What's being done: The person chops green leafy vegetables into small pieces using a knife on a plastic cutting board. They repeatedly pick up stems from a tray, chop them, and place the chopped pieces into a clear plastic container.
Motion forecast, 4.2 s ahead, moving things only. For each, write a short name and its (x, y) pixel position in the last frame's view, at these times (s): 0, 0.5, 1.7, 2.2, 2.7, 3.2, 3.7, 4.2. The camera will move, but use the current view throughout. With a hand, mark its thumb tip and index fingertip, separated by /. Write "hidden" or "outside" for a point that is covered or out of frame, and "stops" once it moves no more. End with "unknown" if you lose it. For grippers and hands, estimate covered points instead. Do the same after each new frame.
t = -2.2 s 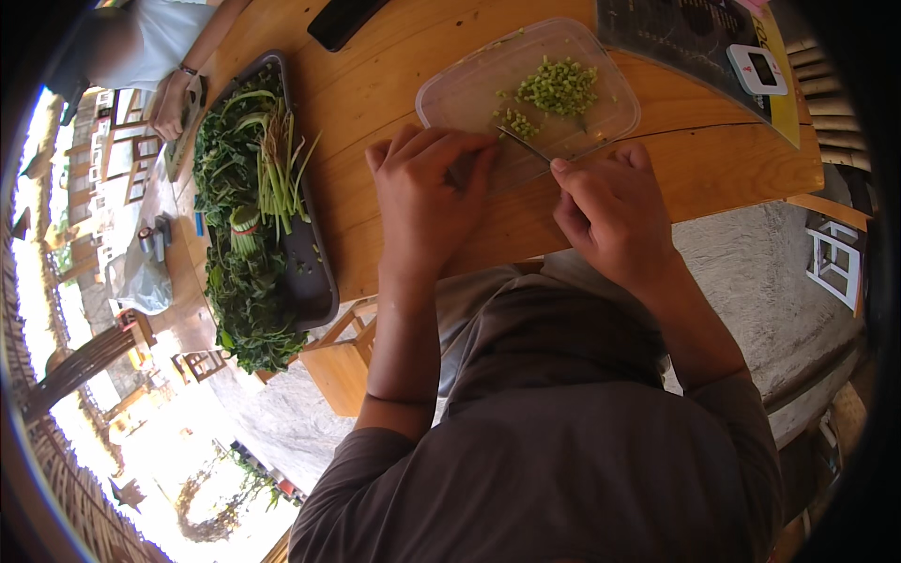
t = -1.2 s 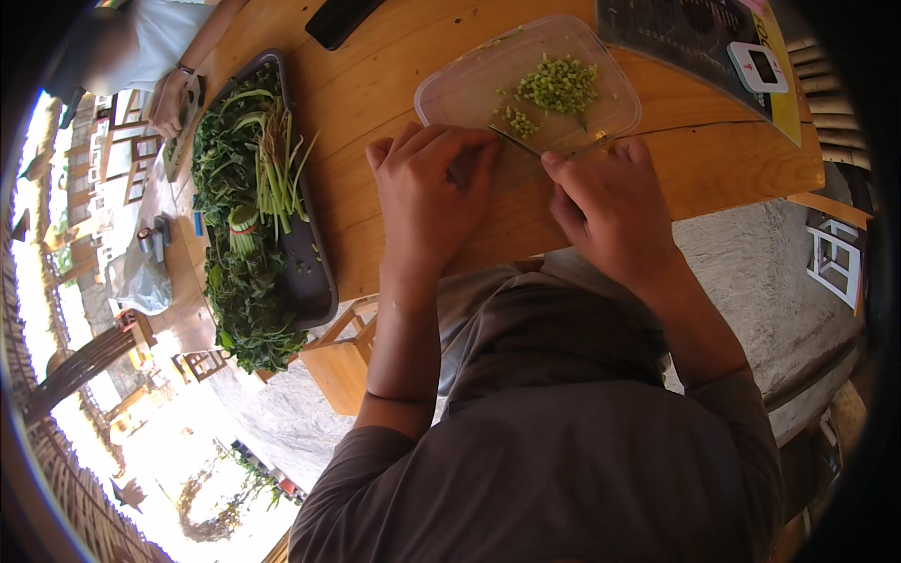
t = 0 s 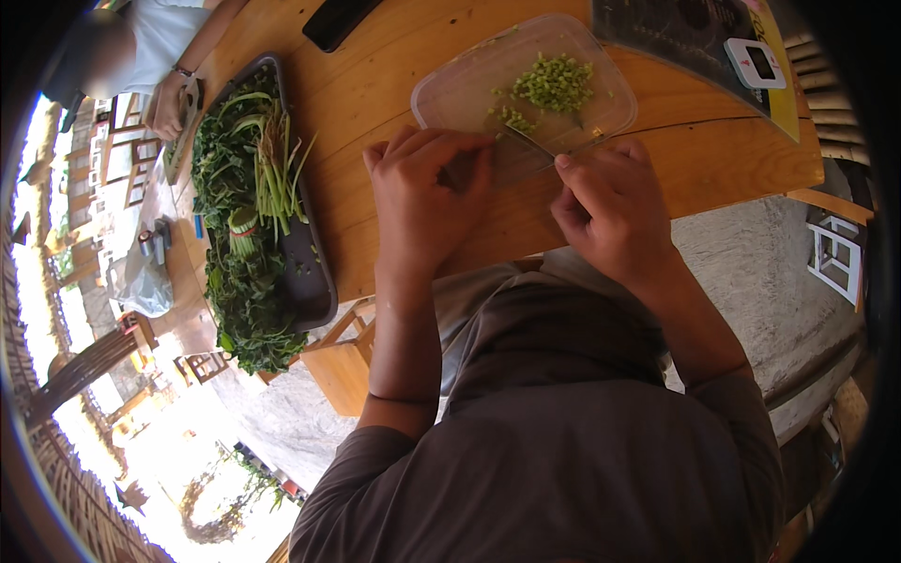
small kitchen knife: (535, 145) (527, 144) (528, 141) (512, 145) (521, 151) (528, 141) (515, 147) (524, 146)
left hand: (479, 151)/(483, 143) (483, 149)/(486, 140) (483, 145)/(462, 148) (482, 145)/(462, 149) (482, 145)/(459, 151) (481, 149)/(465, 144) (479, 147)/(461, 136) (479, 146)/(450, 135)
right hand: (559, 192)/(553, 163) (554, 192)/(545, 160) (552, 192)/(544, 163) (544, 191)/(534, 163) (548, 197)/(540, 171) (550, 191)/(543, 164) (545, 195)/(532, 165) (549, 195)/(543, 166)

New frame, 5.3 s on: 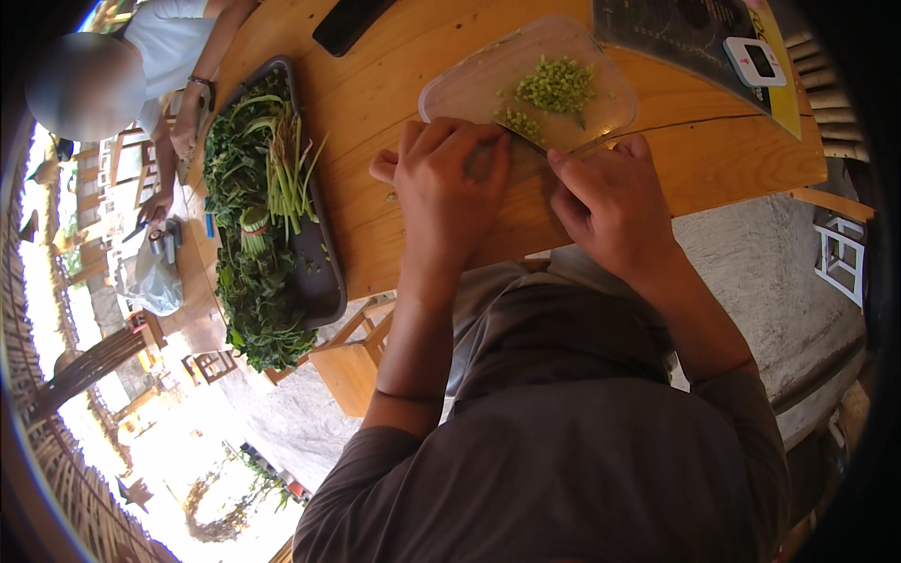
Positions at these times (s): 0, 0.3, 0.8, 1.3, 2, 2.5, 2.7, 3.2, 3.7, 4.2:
small kitchen knife: (529, 142) (529, 138) (531, 134) (537, 134) (531, 135) (526, 140) (530, 133) (523, 159) (544, 128) (539, 133)
thin green vegetable stem: hidden hidden hidden hidden (319, 157) (319, 148) (324, 152) (330, 138) (483, 154) (488, 125)
left hand: (497, 143)/(495, 142) (505, 144)/(499, 141) (447, 116)/(440, 122) (429, 82)/(426, 82) (327, 170)/(317, 167) (320, 165)/(318, 160) (325, 167)/(318, 162) (334, 157)/(330, 143) (469, 175)/(475, 161) (488, 150)/(499, 138)
right hand: (554, 187)/(548, 160) (561, 181)/(550, 153) (563, 173)/(554, 146) (565, 173)/(556, 144) (565, 167)/(553, 143) (566, 173)/(552, 149) (569, 167)/(555, 142) (566, 178)/(549, 159) (576, 160)/(568, 136) (573, 175)/(563, 148)

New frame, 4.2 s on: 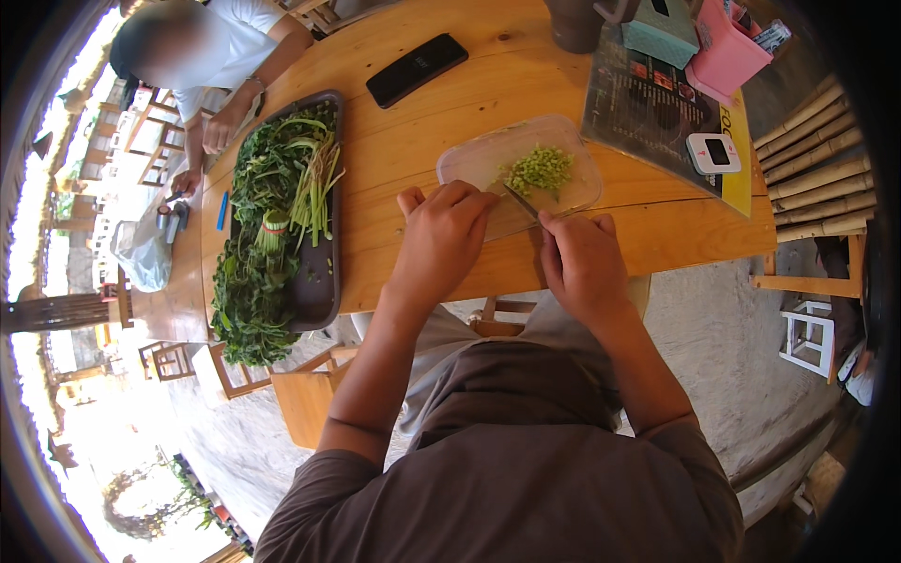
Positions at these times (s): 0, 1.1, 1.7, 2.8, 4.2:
thin green vegetable stem: (487, 191) (484, 201) (480, 212) (475, 217) (470, 217)
left hand: (483, 211)/(493, 203) (485, 209)/(491, 203) (488, 208)/(479, 200) (486, 207)/(480, 204) (207, 333)/(199, 316)

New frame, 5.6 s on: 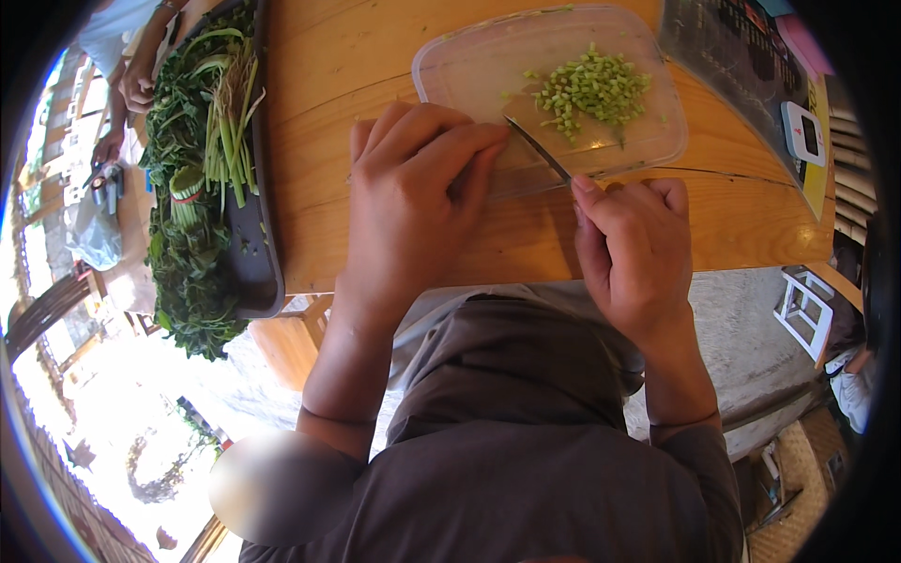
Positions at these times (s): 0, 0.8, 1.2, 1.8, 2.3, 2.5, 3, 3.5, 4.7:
small kitchen knife: (546, 156) (545, 153) (543, 148) (530, 140) (535, 146) (530, 141) (535, 144) (546, 137) (535, 140)
right hand: (578, 214)/(568, 177) (577, 210)/(570, 176) (580, 204)/(567, 165) (566, 200)/(558, 164) (569, 200)/(560, 167) (565, 198)/(558, 163) (564, 201)/(559, 169) (570, 198)/(564, 160) (557, 204)/(556, 164)

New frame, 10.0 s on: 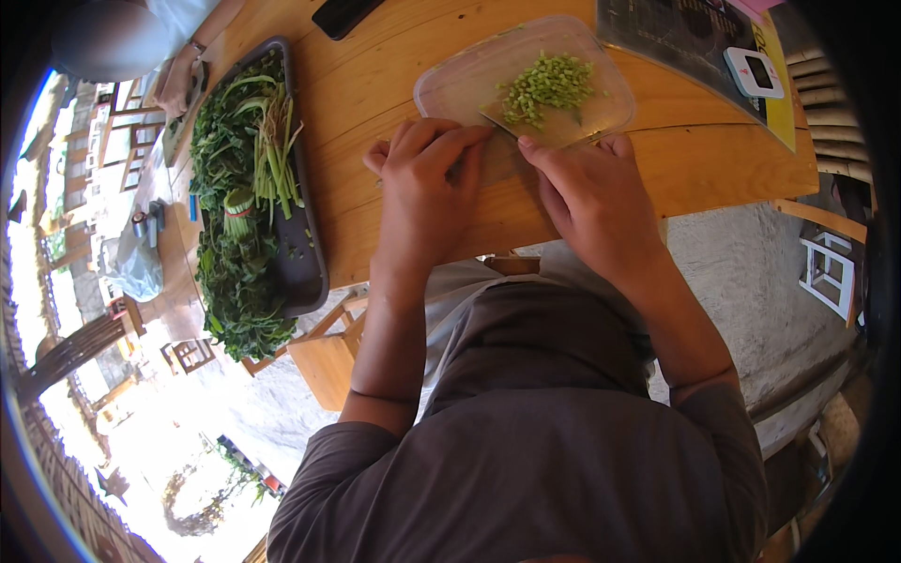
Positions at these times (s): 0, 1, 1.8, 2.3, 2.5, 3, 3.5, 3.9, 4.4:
small kitchen knife: (504, 128) (504, 129) (520, 132) (506, 137) (523, 134) (506, 138) (513, 147) (521, 135) (512, 139)

